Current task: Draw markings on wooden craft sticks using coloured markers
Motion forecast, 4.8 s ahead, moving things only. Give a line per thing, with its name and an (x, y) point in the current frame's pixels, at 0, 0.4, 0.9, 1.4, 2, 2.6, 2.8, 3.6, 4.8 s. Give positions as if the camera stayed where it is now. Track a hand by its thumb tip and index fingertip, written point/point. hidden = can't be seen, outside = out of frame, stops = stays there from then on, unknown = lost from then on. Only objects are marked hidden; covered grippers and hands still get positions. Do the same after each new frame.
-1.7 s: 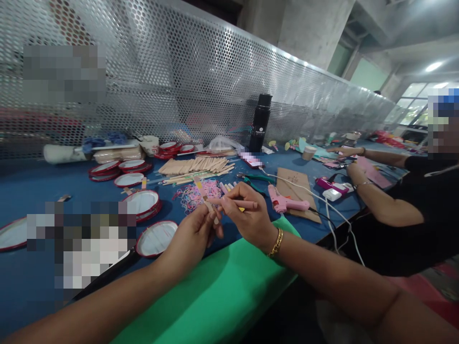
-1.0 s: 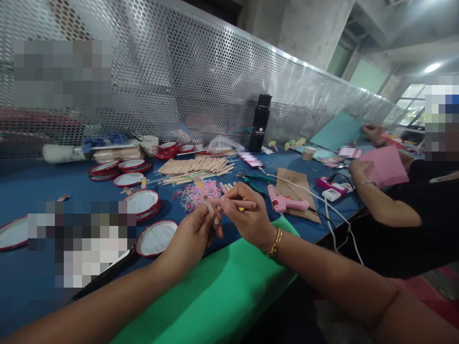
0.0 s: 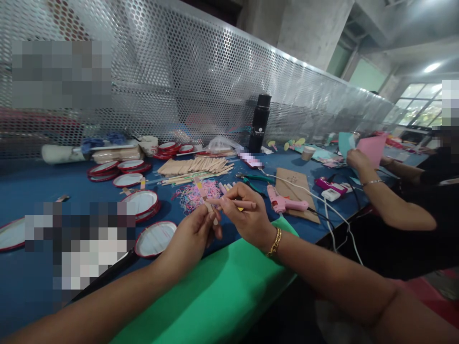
right hand: (223, 199)/(226, 208) (224, 198)/(227, 207) (224, 199)/(227, 207) (225, 198)/(228, 208) (224, 199)/(227, 208) (223, 200)/(226, 208) (225, 198)/(228, 206) (222, 197)/(221, 202) (230, 193)/(229, 196)

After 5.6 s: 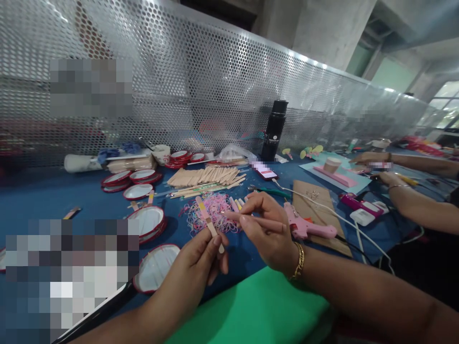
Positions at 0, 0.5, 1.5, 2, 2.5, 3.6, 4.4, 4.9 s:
pinkish-brown marker: (255, 222) (243, 224) (241, 223) (240, 225) (243, 222) (240, 227) (243, 223) (239, 228)
right hand: (243, 217)/(238, 218) (236, 222)/(240, 228) (233, 220)/(237, 227) (232, 222)/(236, 228) (234, 220)/(237, 227) (230, 225)/(235, 230) (234, 221)/(238, 228) (231, 226)/(235, 230)

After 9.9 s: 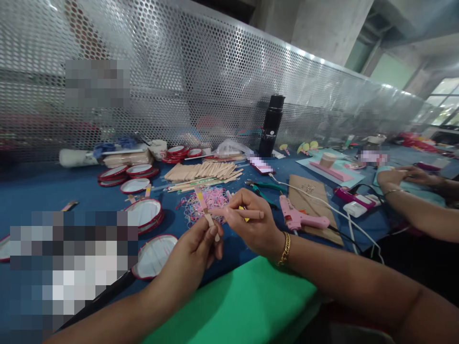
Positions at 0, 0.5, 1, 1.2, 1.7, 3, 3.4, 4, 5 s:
right hand: (229, 209)/(233, 217) (229, 211)/(232, 217) (227, 213)/(219, 209) (228, 213)/(224, 208) (232, 208)/(233, 212) (230, 208)/(234, 217) stops

